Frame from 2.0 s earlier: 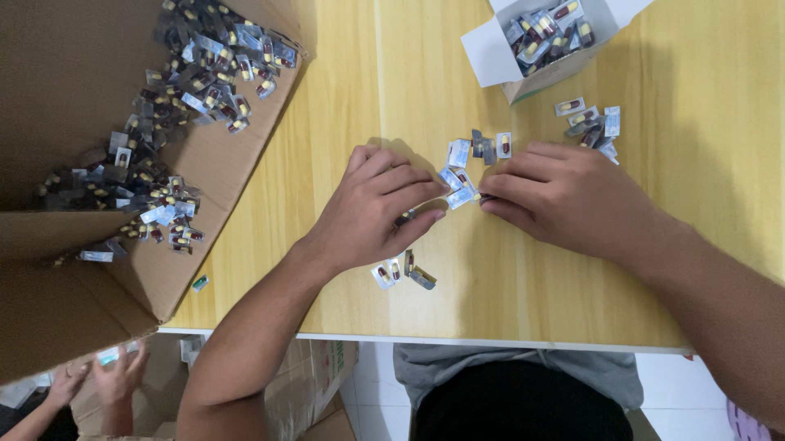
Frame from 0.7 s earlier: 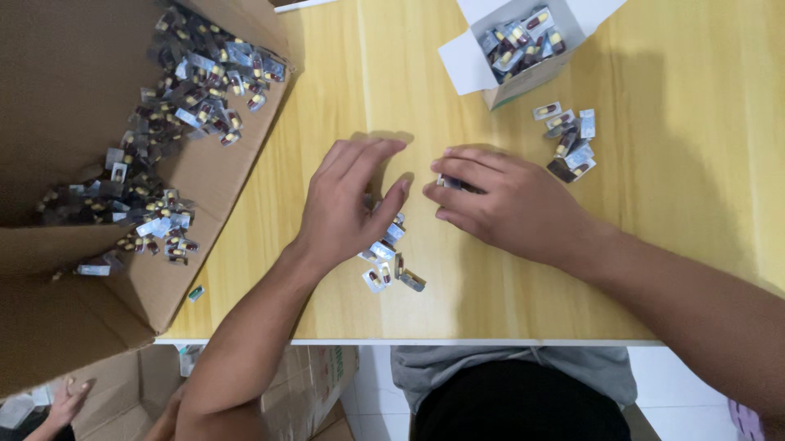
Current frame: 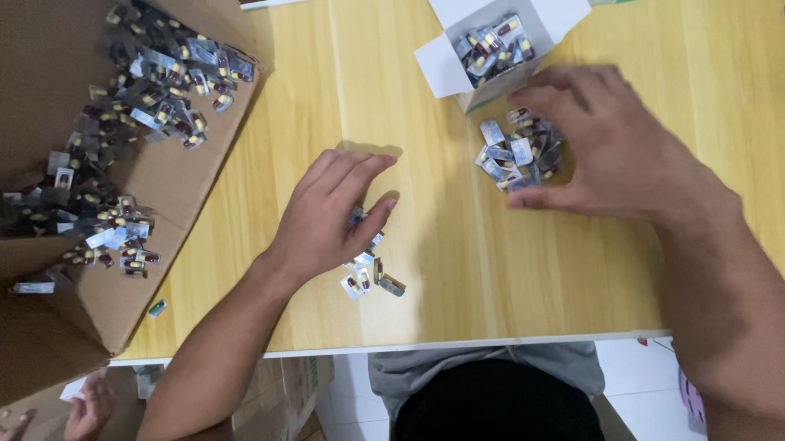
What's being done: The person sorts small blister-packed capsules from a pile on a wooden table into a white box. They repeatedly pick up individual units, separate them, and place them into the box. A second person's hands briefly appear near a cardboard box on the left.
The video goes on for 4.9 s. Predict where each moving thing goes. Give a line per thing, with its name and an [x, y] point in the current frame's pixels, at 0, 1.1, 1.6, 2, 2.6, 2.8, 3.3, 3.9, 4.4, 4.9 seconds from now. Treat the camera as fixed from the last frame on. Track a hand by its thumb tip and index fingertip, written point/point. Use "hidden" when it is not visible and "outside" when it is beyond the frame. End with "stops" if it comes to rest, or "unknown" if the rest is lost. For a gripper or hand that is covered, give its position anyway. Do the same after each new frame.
heap of blister-packed capsules: [520, 152] [519, 152] [525, 141] [514, 146] [541, 136] stops
handful of blister-packed capsules: [364, 229] [364, 229] [364, 229] [364, 229] [360, 227] [371, 221] [409, 226] [391, 218] [392, 220] [384, 202]
left hand: [390, 200]/[389, 158] [394, 201]/[397, 166] [395, 201]/[397, 169] [392, 198]/[393, 172] [371, 255]/[375, 198] [385, 243]/[390, 208] [410, 235]/[413, 215] [401, 228]/[414, 199] [401, 225]/[409, 204] [380, 225]/[409, 214]
right hand: [510, 198]/[515, 101] [491, 180]/[502, 128] [506, 145]/[512, 129] [527, 142]/[509, 130] [469, 186]/[464, 166] [458, 210]/[450, 188] [440, 232]/[436, 224] [437, 246]/[435, 234] [441, 243]/[431, 233] [447, 234]/[433, 224]

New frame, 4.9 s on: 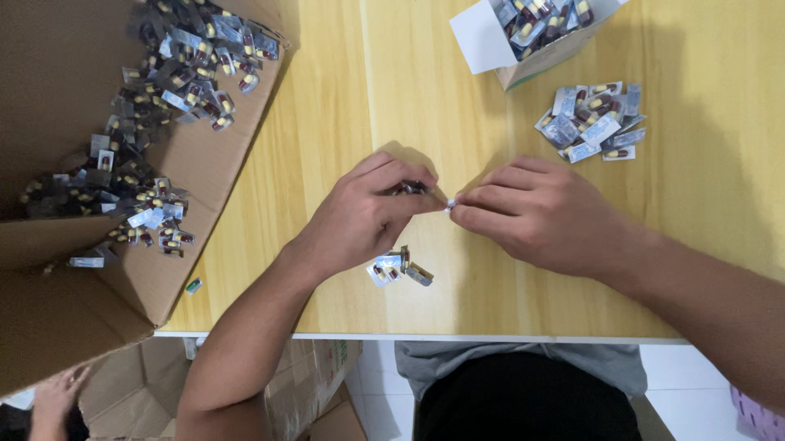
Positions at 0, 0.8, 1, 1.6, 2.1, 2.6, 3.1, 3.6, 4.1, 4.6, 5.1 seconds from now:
handful of blister-packed capsules: [411, 189] [410, 191] [418, 201] [401, 196] [420, 203] [443, 201] [430, 203] [415, 197] [439, 200] hidden hidden
left hand: [405, 213]/[436, 202] [422, 206]/[421, 169] [434, 222]/[435, 186] [434, 209]/[414, 186] [419, 214]/[426, 192] [436, 220]/[425, 182] [435, 219]/[437, 185] [421, 212]/[424, 176] [442, 215]/[439, 183] [396, 161]/[395, 141] [397, 170]/[394, 150]
right hand: [477, 225]/[462, 214] [474, 219]/[467, 212] [464, 208]/[467, 195] [463, 211]/[450, 200] [461, 210]/[452, 199] [468, 199]/[460, 178] [482, 205]/[470, 178] [462, 213]/[435, 201] [478, 213]/[469, 169] [449, 301]/[416, 286] [457, 265]/[424, 243]

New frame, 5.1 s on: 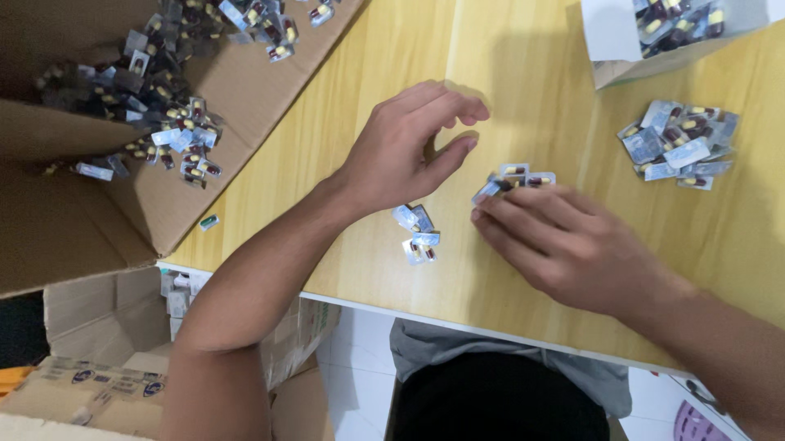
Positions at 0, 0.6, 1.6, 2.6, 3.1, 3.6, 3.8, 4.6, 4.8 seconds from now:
heap of blister-packed capsules: [678, 143] [678, 143] [678, 143] [678, 143] [678, 143] [678, 143] [678, 143] [650, 122] [660, 118]
small bunch of blister-packed capsules: [515, 181] [515, 181] [513, 171] [519, 179] [519, 174] [519, 168] [531, 160] hidden hidden
left hand: [472, 136]/[478, 113] [466, 143]/[472, 117] [484, 128]/[494, 102] [483, 131]/[491, 93] stops
right hand: [511, 249]/[484, 219] [472, 288]/[444, 255] [500, 200]/[514, 182] [498, 214]/[544, 182] [525, 175]/[527, 159] [513, 192]/[525, 173] [527, 182]/[542, 163] [603, 155]/[632, 119] [617, 144]/[637, 106]

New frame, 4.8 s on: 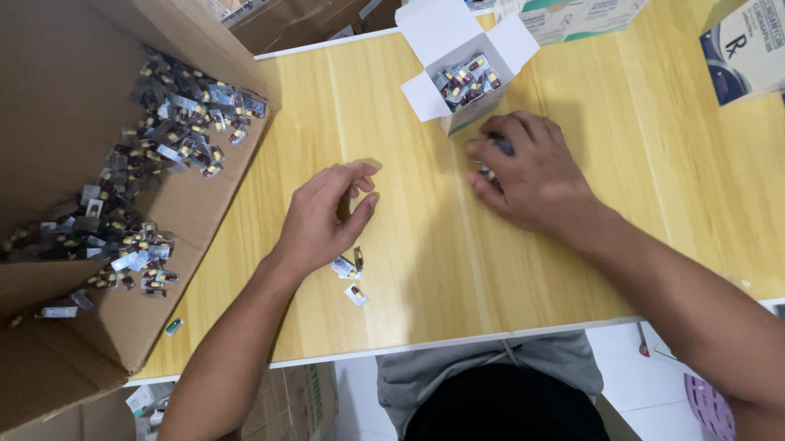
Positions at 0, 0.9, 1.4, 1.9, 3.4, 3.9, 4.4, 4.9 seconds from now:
heap of blister-packed capsules: [497, 154] [524, 158] stops
single blister-packed capsule: hidden hidden hidden hidden [363, 251] [371, 223] [364, 222] [364, 222]
left hand: [373, 197]/[371, 170] [349, 182]/[343, 159] [336, 171]/[327, 150] [330, 177]/[322, 158] [358, 265]/[339, 264] [368, 262]/[341, 253] [371, 254]/[338, 231] [239, 146]/[232, 145]
right hand: [474, 179]/[476, 151] [447, 235]/[433, 219] [423, 262]/[402, 238] [372, 278]/[351, 268] [375, 244]/[363, 232] [372, 223]/[360, 203] [375, 200]/[366, 186] [371, 202]/[364, 187]

